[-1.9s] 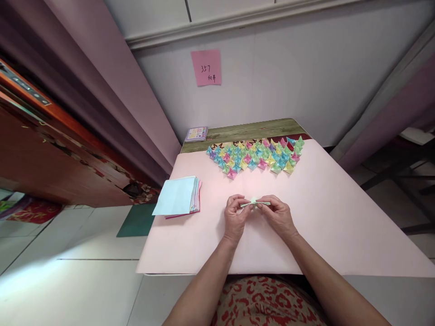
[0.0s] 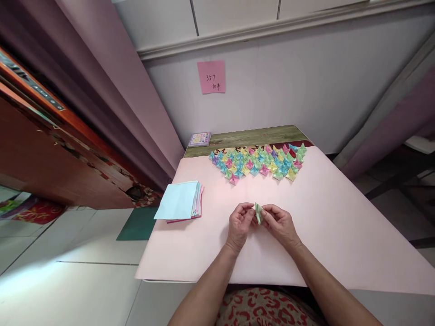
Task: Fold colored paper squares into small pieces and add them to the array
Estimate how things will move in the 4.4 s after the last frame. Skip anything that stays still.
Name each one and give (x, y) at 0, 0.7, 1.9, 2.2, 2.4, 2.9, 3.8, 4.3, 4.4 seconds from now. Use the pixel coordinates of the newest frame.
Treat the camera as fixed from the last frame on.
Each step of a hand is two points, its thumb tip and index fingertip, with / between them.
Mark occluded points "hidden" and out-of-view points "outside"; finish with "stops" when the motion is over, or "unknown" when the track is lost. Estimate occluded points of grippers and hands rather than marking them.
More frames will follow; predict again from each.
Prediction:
left hand: (256, 212)/(254, 207) (260, 215)/(256, 213) (258, 219)/(257, 219) (257, 216)/(259, 219) (254, 212)/(255, 217) (255, 212)/(250, 206) (255, 214)/(253, 212) stops

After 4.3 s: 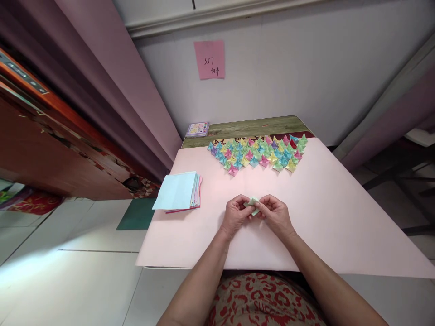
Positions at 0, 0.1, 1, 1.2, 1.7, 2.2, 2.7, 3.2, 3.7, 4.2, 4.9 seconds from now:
left hand: (258, 207)/(252, 206) (256, 206)/(252, 205) (248, 200)/(251, 200) (252, 201)/(253, 203) (257, 207)/(252, 205) (252, 209)/(251, 205) (254, 206)/(251, 199) (254, 205)/(253, 203) (254, 204)/(254, 208) (256, 205)/(252, 206) (253, 206)/(250, 197)
right hand: (256, 204)/(258, 205) (256, 205)/(256, 204) (258, 205)/(255, 201) (256, 204)/(257, 205) (259, 201)/(257, 205) (255, 205)/(256, 205) (255, 206)/(255, 200) (257, 203)/(257, 203) (257, 204)/(257, 206) (259, 202)/(259, 194) (258, 203)/(255, 201)

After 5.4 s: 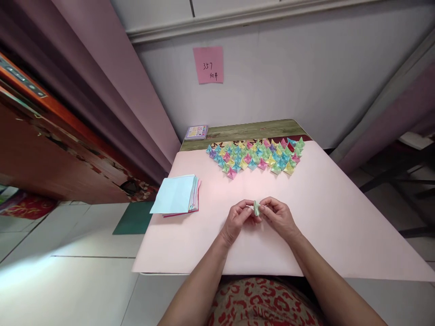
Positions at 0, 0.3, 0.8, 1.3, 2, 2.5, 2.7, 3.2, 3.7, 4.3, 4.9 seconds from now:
light green origami piece: (256, 208) (258, 207) (257, 195) (260, 180) (258, 179) (257, 177) (257, 177) (258, 175) (258, 175) (256, 177) (256, 178)
left hand: (254, 209)/(258, 206) (254, 206)/(257, 204) (259, 198)/(255, 196) (261, 181)/(257, 182) (258, 178)/(255, 181) (258, 178)/(253, 178) (258, 180)/(254, 178) (257, 180)/(253, 175) (258, 180)/(257, 176) (253, 180)/(255, 178) (257, 179)/(256, 181)
right hand: (260, 206)/(261, 209) (262, 205)/(262, 208) (259, 193)/(261, 196) (262, 178)/(263, 183) (259, 176)/(258, 182) stops

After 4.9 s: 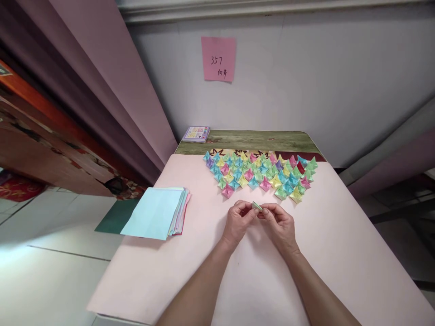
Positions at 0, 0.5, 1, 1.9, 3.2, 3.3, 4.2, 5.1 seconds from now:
left hand: (258, 210)/(257, 212) (260, 214)/(259, 216) (258, 212)/(251, 206) (261, 215)/(258, 215) (257, 213)/(258, 212) (258, 212)/(257, 208) (241, 200)/(239, 197) (245, 204)/(248, 203)
right hand: (264, 210)/(261, 209) (262, 212)/(257, 207) (261, 212)/(262, 210) (262, 214)/(257, 211) (261, 212)/(258, 208) (261, 212)/(258, 209) (278, 204)/(271, 203) (263, 207)/(264, 205)

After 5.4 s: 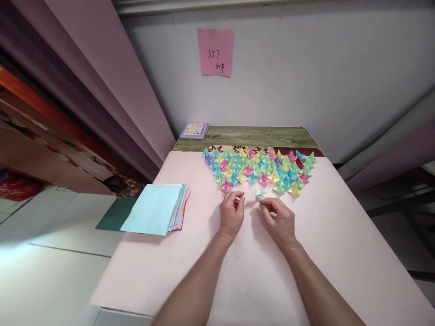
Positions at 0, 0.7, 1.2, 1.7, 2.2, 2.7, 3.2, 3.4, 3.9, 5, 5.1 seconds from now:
light green origami piece: (260, 196) (251, 211) (252, 210) (253, 209) (255, 210) (253, 210) (252, 210) (253, 209) (268, 196) (269, 189) (270, 189)
left hand: (243, 199)/(245, 197) (244, 200)/(247, 199) (246, 207)/(249, 209) (243, 208)/(248, 207) (252, 209)/(252, 211) (248, 212)/(251, 210) (239, 197)/(241, 198) (243, 198)/(245, 205) (248, 201)/(248, 210) stops
right hand: (263, 206)/(260, 204) (264, 211)/(260, 208) (260, 211)/(260, 212) (263, 212)/(262, 212) (260, 212)/(259, 211) (261, 213)/(260, 213) (262, 216)/(260, 214) (264, 214)/(262, 214) (275, 203)/(274, 203) (275, 195)/(273, 196) (276, 195)/(273, 197)

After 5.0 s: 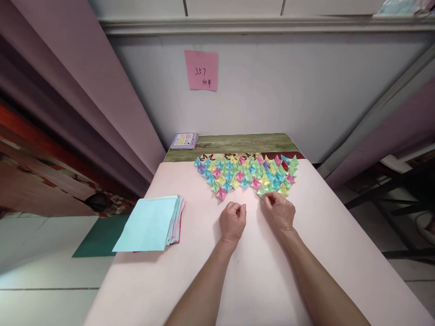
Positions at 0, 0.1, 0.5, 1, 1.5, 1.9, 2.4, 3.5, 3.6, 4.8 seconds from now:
left hand: (244, 206)/(244, 215) (244, 206)/(244, 215) (244, 206)/(243, 215) (244, 206)/(243, 215) (244, 206)/(243, 215) (244, 206)/(244, 215) (244, 206)/(244, 215) (211, 223)/(206, 213) (184, 222)/(171, 211) (168, 228)/(160, 228)
right hand: (268, 197)/(266, 198) (268, 198)/(266, 199) (269, 198)/(269, 196) (273, 195)/(272, 193) (276, 194)/(274, 196) (267, 197)/(268, 195) (266, 194)/(264, 196) (269, 230)/(269, 235) stops

